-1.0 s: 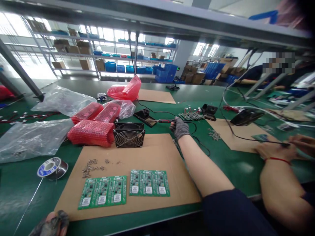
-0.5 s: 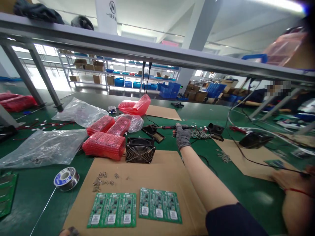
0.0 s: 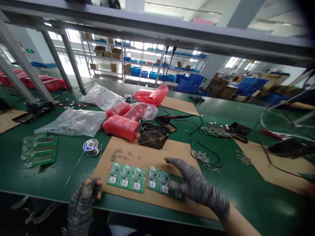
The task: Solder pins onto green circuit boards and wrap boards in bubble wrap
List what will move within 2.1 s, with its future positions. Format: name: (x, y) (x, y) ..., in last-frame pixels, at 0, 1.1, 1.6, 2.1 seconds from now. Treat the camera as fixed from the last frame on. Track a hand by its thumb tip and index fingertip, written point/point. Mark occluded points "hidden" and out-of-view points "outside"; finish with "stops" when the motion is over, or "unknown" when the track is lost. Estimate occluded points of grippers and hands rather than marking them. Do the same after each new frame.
green circuit board panel with pins: (165, 183) (90, 189) (32, 156) (20, 154)
green circuit board panel with pins: (127, 177) (100, 195) (33, 165) (18, 168)
left hand: (92, 181)/(98, 183) (68, 188)/(79, 180) (20, 130)/(25, 133) (102, 192)/(98, 190)
right hand: (170, 177)/(167, 158) (104, 179)/(90, 195) (98, 188)/(93, 190) (106, 190)/(106, 185)

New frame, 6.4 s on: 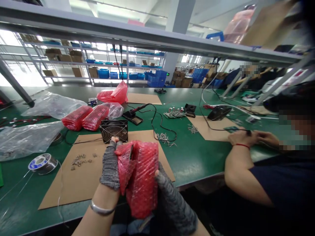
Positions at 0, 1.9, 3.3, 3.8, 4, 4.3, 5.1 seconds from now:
pink bubble wrap: (140, 176) (111, 192) (135, 185) (136, 182) (136, 180) stops
green circuit board panel: hidden (63, 202) (63, 202) (66, 191) (63, 194) (66, 192) (63, 191)
right hand: (155, 171)/(146, 157) (158, 174)/(160, 157) (180, 172)/(184, 159) unknown

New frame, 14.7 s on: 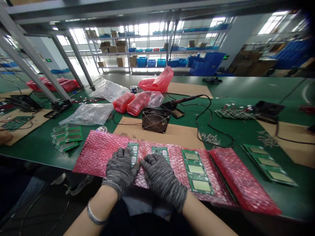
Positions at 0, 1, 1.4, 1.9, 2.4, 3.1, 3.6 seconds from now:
green circuit board panel: (131, 159) (72, 150) (174, 148) (187, 146) (154, 159) (245, 144) (286, 158)
green circuit board panel: (161, 164) (161, 164) (161, 164) (160, 161) (132, 154) (240, 145) (284, 159)
left hand: (135, 160)/(127, 148) (72, 151)/(71, 147) (156, 150)/(153, 146) (166, 160)/(159, 147) (128, 153)/(129, 146) (159, 171)/(158, 159) (179, 171)/(181, 162)
right hand: (146, 170)/(141, 164) (147, 168)/(141, 163) (175, 155)/(169, 148) (183, 157)/(183, 150) (161, 159)/(153, 151) (246, 141)/(235, 136) (284, 147)/(291, 142)

